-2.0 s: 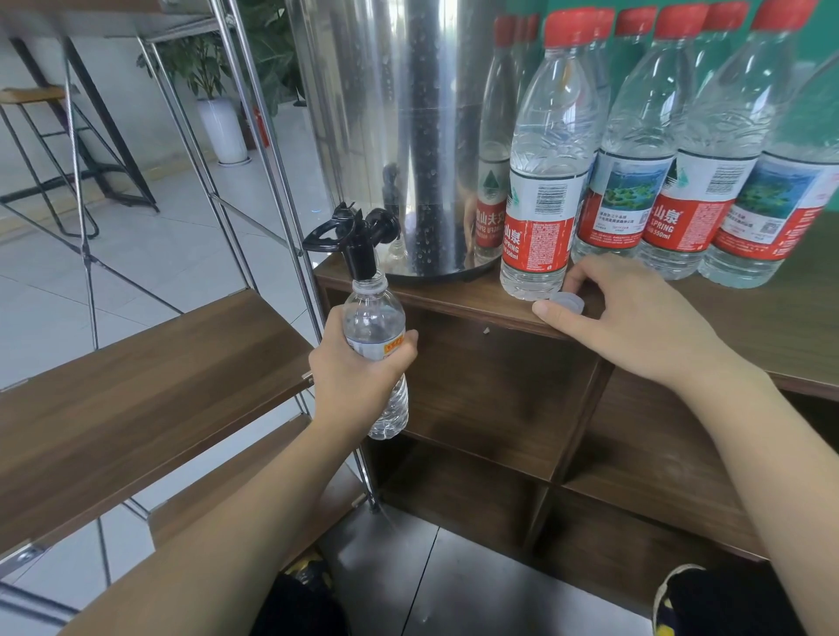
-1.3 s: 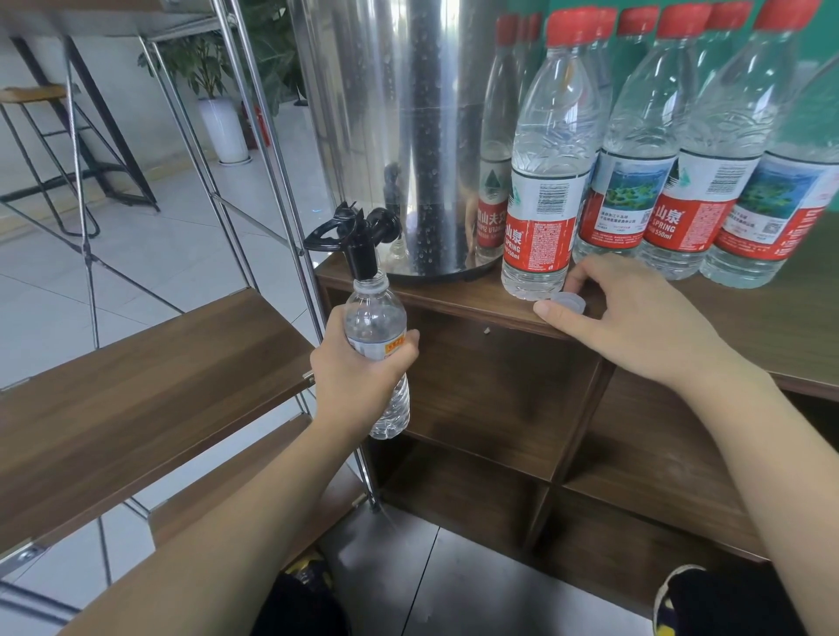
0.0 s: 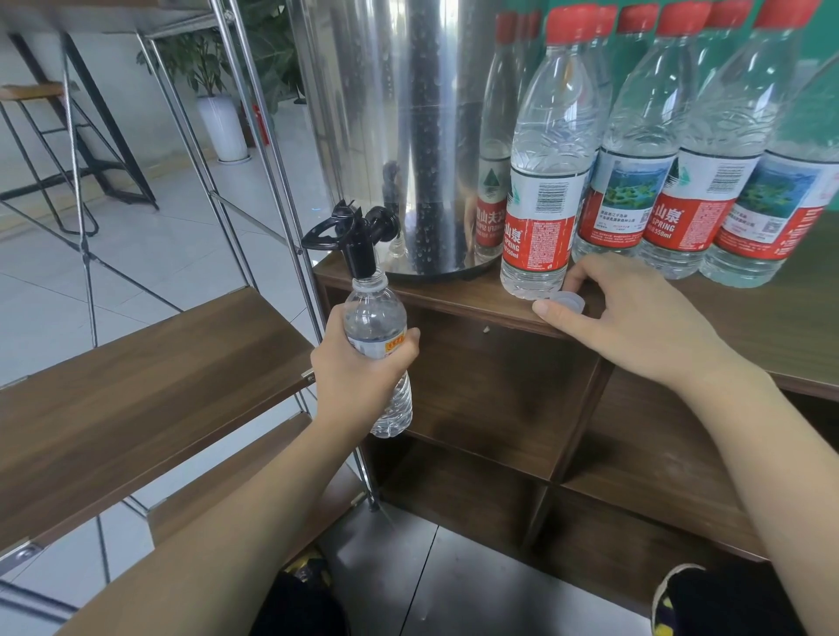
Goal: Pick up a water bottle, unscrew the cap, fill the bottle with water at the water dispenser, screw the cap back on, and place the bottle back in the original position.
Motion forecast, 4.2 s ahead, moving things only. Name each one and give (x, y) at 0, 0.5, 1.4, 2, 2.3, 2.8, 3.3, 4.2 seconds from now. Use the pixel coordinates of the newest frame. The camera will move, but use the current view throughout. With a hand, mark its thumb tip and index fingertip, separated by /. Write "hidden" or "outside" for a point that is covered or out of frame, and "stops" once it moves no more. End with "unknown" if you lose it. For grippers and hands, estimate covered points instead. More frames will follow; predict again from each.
black dispenser tap lever: (326, 233) (326, 233) (326, 233) (340, 236) (344, 239) (342, 232) (341, 229) (330, 208)
right hand: (542, 302)/(570, 301) (540, 302)/(570, 300) (521, 278)/(531, 279) (312, 252)/(329, 208) (306, 246)/(327, 226) (320, 244)/(337, 224) (322, 234)/(348, 225) (310, 203)/(349, 201)

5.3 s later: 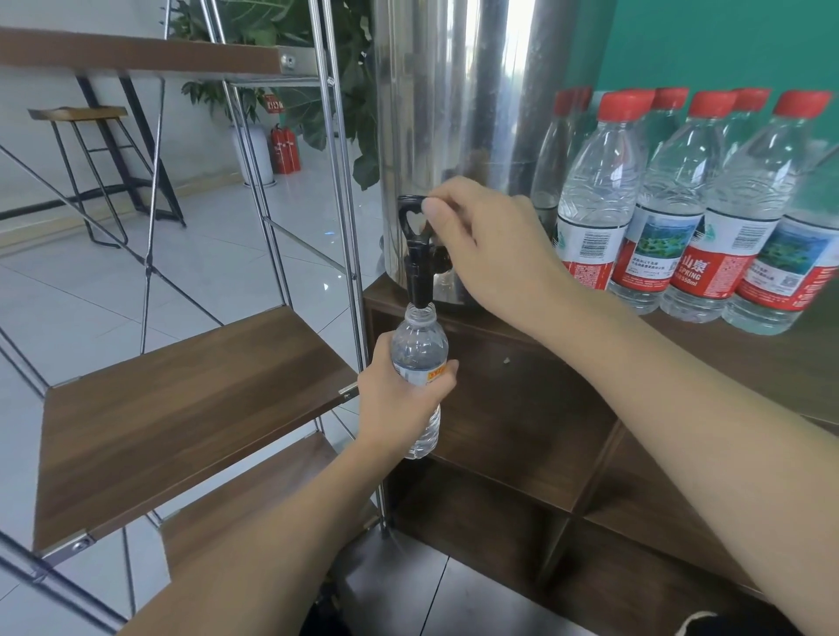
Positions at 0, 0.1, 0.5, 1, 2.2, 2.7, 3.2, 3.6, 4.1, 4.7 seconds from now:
clear bottle with blue label: (419, 380) (422, 380) (423, 381) (426, 395) (502, 459) (535, 444) (668, 312) (743, 249) (719, 246) (720, 237)
white bottle cap: (610, 339) (610, 339) (610, 339) (579, 340) (551, 378) (590, 359) (726, 180) (815, 110) (783, 116) (779, 116)
left hand: (455, 361)/(416, 334) (457, 362)/(418, 335) (459, 361)/(421, 336) (466, 376)/(429, 350) (557, 448)/(519, 393) (596, 427)/(543, 376) (748, 278)/(674, 238) (829, 198)/(750, 174) (770, 245)/(714, 199) outside
right hand: (430, 200)/(426, 214) (444, 212)/(439, 203) (585, 323)/(601, 310) (556, 345)/(572, 314) (546, 391)/(515, 358) (554, 357)/(583, 356) (761, 355)/(766, 357) outside outside outside

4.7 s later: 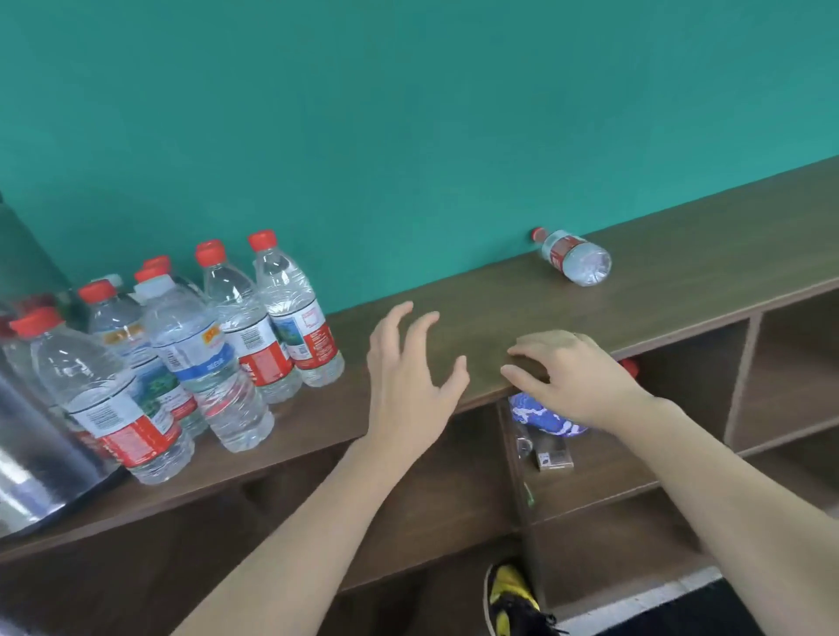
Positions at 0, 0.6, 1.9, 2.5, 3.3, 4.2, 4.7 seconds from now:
clear bottle with red label: (573, 256) (568, 256) (130, 568) outside outside (67, 621) (68, 609)
red bottle cap: (537, 235) (540, 234) (153, 479) (127, 529) (191, 472) (173, 478) (162, 482)
left hand: (460, 357)/(434, 316) (614, 273)/(599, 250) (113, 599)/(63, 540) outside/(84, 613) (122, 623)/(122, 577) (41, 599)/outside (45, 593)/outside
right hand: (507, 368)/(516, 359) (626, 331)/(632, 320) (47, 514)/(106, 519) (90, 541)/(60, 552) (165, 499)/(175, 474) outside outside

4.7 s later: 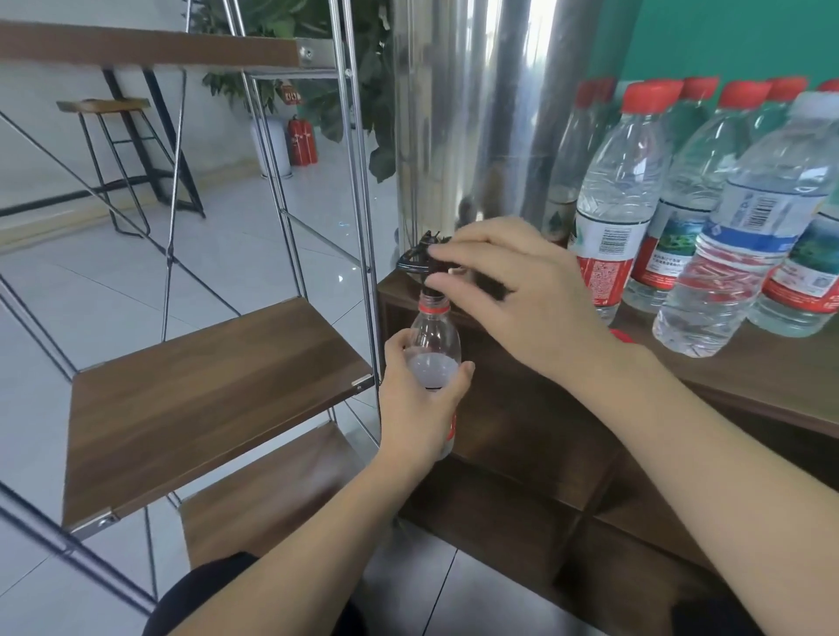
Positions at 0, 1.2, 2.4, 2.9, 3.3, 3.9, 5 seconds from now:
right hand: (444, 270)/(444, 244) (601, 329)/(610, 327) (543, 328)/(547, 332) stops

